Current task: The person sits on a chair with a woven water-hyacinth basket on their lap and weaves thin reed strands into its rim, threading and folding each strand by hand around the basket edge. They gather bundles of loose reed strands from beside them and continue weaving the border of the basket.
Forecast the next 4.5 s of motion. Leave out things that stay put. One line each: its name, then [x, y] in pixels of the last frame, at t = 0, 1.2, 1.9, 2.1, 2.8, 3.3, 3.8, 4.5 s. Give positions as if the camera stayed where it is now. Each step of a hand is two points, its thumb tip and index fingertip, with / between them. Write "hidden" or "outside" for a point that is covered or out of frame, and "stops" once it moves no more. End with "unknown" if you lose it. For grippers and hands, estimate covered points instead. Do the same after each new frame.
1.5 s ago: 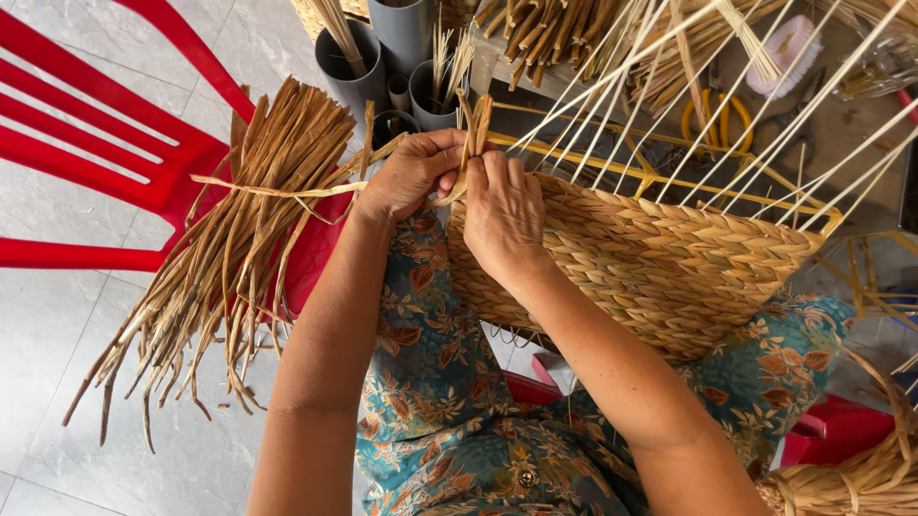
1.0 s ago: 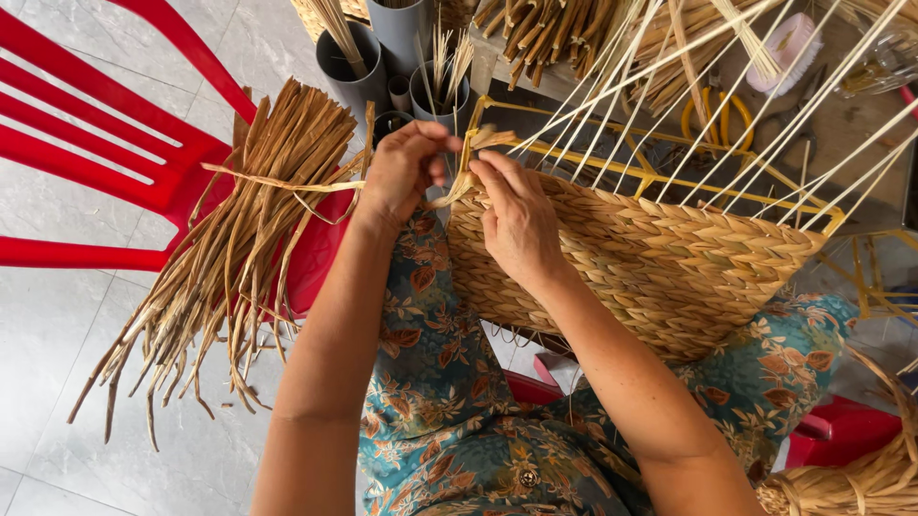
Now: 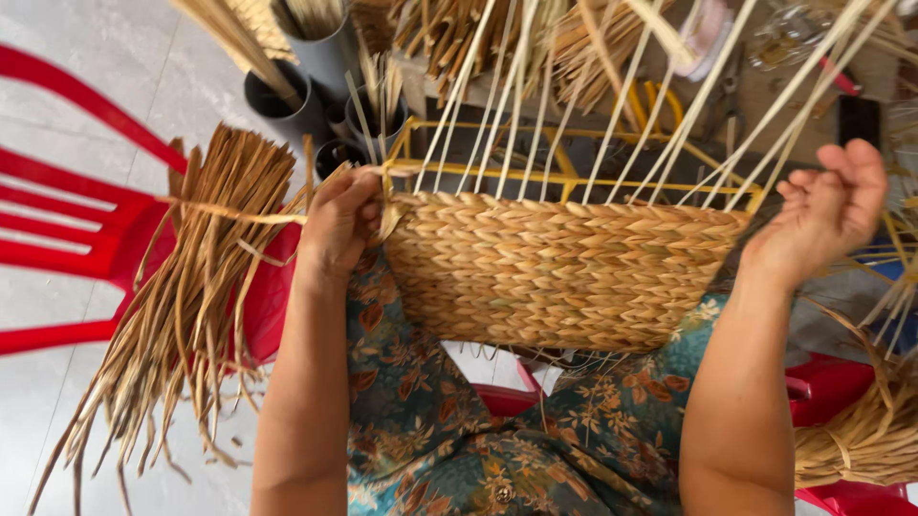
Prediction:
bundle of thin pale reeds: [660, 26] [811, 7] [554, 152] [565, 172] [566, 219] [579, 216] [573, 219] [572, 222]
long flat water-hyacinth weaving strand: [280, 218] [301, 228] stops
left hand: [370, 177]/[380, 177] [284, 207]/[252, 188] [563, 263]/[579, 230] [522, 264]/[545, 249] [518, 310]/[520, 302] [528, 316]/[524, 305] [524, 312]/[525, 301] [527, 315]/[529, 308]
right hand: [829, 172]/[853, 152] [799, 107]/[780, 104] [563, 360]/[551, 346] [522, 386]/[510, 359] [559, 301]/[559, 285] [564, 295]/[562, 286] [574, 289]/[570, 286] [583, 286]/[575, 284]

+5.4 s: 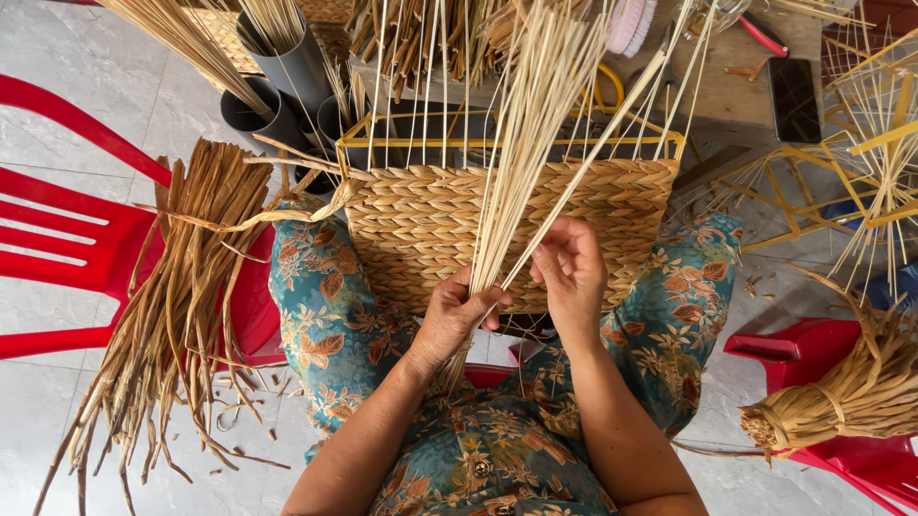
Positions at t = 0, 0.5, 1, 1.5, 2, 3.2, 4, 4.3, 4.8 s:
bundle of thin pale reeds: [512, 179] [512, 180] [513, 182] [511, 171] [416, 138] [210, 33] [258, 99] stops
single thin pale reed: hidden hidden [573, 190] [663, 187] [737, 203] [693, 245] [743, 215] [569, 238] [497, 323]
left hand: [496, 289]/[500, 287] [497, 290]/[503, 278] [500, 293]/[508, 279] [495, 282]/[497, 283] [429, 260]/[454, 249] [274, 56]/[265, 55] [187, 129]/[198, 127] [408, 249]/[438, 249] [450, 275]/[478, 248]
right hand: [541, 247]/[550, 229] [537, 249]/[530, 243] [533, 252]/[549, 212] [605, 214]/[613, 203] [877, 198]/[859, 212] [768, 214]/[755, 219] [810, 224]/[793, 226] [604, 239]/[596, 235] [508, 317]/[496, 323]

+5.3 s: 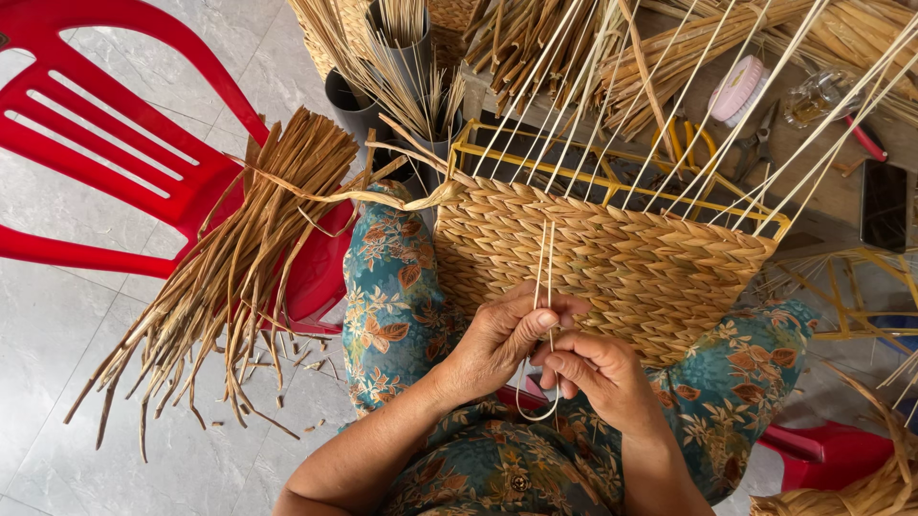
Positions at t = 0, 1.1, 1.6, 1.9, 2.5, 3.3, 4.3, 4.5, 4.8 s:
single thin pale reed: [549, 344] [591, 245] [387, 148] [403, 153] [402, 148] hidden [480, 79] [467, 77] [467, 78]
long flat water-hyacinth weaving strand: [359, 195] [359, 195] [351, 217] [352, 316] [363, 253] [347, 216] [367, 207] [369, 198] [384, 192]
left hand: [551, 316]/[575, 307] [463, 243]/[443, 221] [430, 218]/[426, 200] [415, 229]/[396, 197] [465, 198]/[447, 187] [448, 186]/[445, 182] [458, 185]/[467, 173] [469, 185]/[475, 176] [466, 186]/[478, 174]
right hand: [553, 357]/[541, 362] [695, 200]/[689, 202] [461, 116]/[470, 127] [447, 158]/[448, 157] [443, 170]/[447, 172] [447, 165]/[448, 163] [486, 163]/[479, 158] [491, 169]/[479, 159] [491, 173]/[487, 167]

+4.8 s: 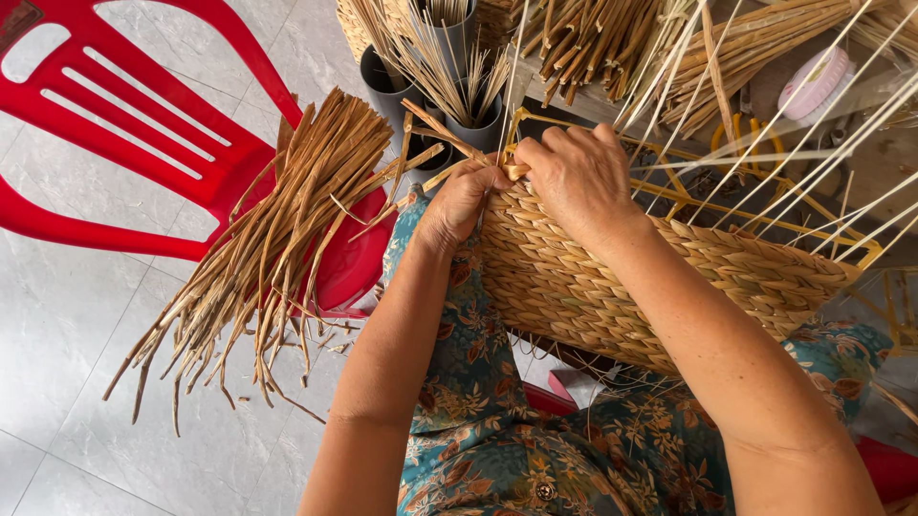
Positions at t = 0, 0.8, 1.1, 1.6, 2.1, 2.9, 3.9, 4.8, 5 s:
woven water-hyacinth basket on yellow frame: [648, 269] [609, 275] [593, 266] [577, 256] [585, 257] [657, 272] stops
single thin pale reed: [516, 64] [533, 23] [532, 57] [540, 74] [538, 80] [554, 54] [503, 58] [516, 59] [520, 66]
long flat water-hyacinth weaving strand: [423, 186] [534, 180] [546, 190] [543, 223] [534, 277] [532, 266] [523, 252] stops
left hand: [507, 181]/[520, 169] [516, 159]/[510, 150] [512, 167]/[507, 156] [516, 155]/[510, 147] [519, 184]/[514, 152] [515, 159]/[505, 143] [521, 168]/[519, 156] [539, 171]/[546, 164] [527, 153]/[533, 158]
right hand: [536, 170]/[532, 164] [535, 204]/[556, 188] [561, 218]/[579, 200] [565, 278]/[579, 254] [565, 289]/[564, 269] [544, 196]/[544, 188] [554, 181]/[559, 150] [557, 194]/[574, 183] [563, 196]/[581, 200]

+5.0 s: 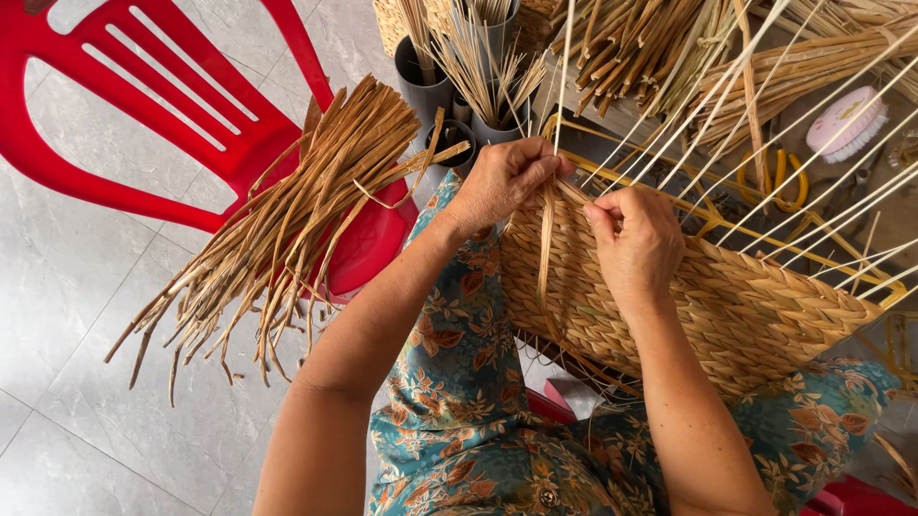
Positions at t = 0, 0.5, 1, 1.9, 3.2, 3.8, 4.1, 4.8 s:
woven water-hyacinth basket on yellow frame: [684, 287] [683, 286] [687, 285] [682, 285] [605, 263] [604, 255] [606, 253] [620, 260]
single thin pale reed: [565, 72] [576, 76] [615, 99] [701, 159] [610, 85] stops
long flat water-hyacinth weaving strand: [545, 258] [564, 220] [671, 196] [724, 194] [627, 202] [615, 190] [622, 193] [624, 197]
left hand: [558, 159]/[563, 165] [564, 170]/[566, 168] [576, 182]/[569, 165] [587, 186]/[584, 177] [602, 168]/[591, 150] [616, 165]/[614, 147] [617, 195]/[617, 187] [610, 183]/[626, 141]
right hand: [589, 205]/[607, 210] [564, 244]/[572, 241] [610, 207]/[599, 186] [664, 215]/[704, 165] [658, 229]/[673, 230] [608, 219]/[626, 220] [634, 204]/[644, 207] [636, 186]/[649, 171]

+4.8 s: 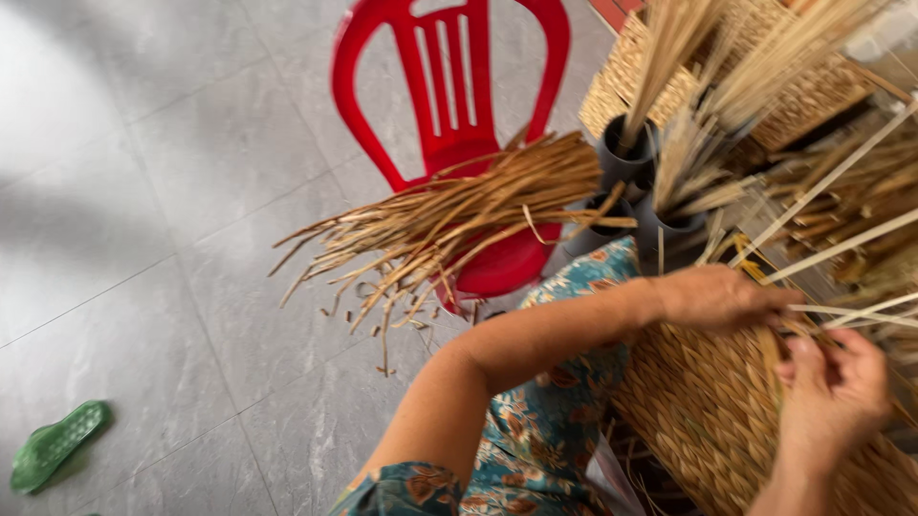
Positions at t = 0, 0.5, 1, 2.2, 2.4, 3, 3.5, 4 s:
woven water-hyacinth basket on yellow frame: [746, 401] [821, 451] [827, 461] [813, 461] [819, 461] [815, 456] stops
long flat water-hyacinth weaving strand: [782, 344] [759, 361] [753, 383] outside outside outside [763, 460] [763, 460]
left hand: [770, 324]/[809, 293] [787, 321]/[792, 304] [757, 310]/[760, 302] [702, 264]/[700, 263] [714, 274]/[715, 288] [656, 245]/[661, 232] [545, 210]/[540, 208] [562, 200]/[555, 202]
right hand: [800, 340]/[823, 333] [794, 359]/[812, 350] [760, 343]/[768, 337] [771, 346]/[786, 365] [772, 348]/[786, 366] [789, 371]/[800, 367] [806, 452]/[811, 446] [778, 446]/[783, 438]

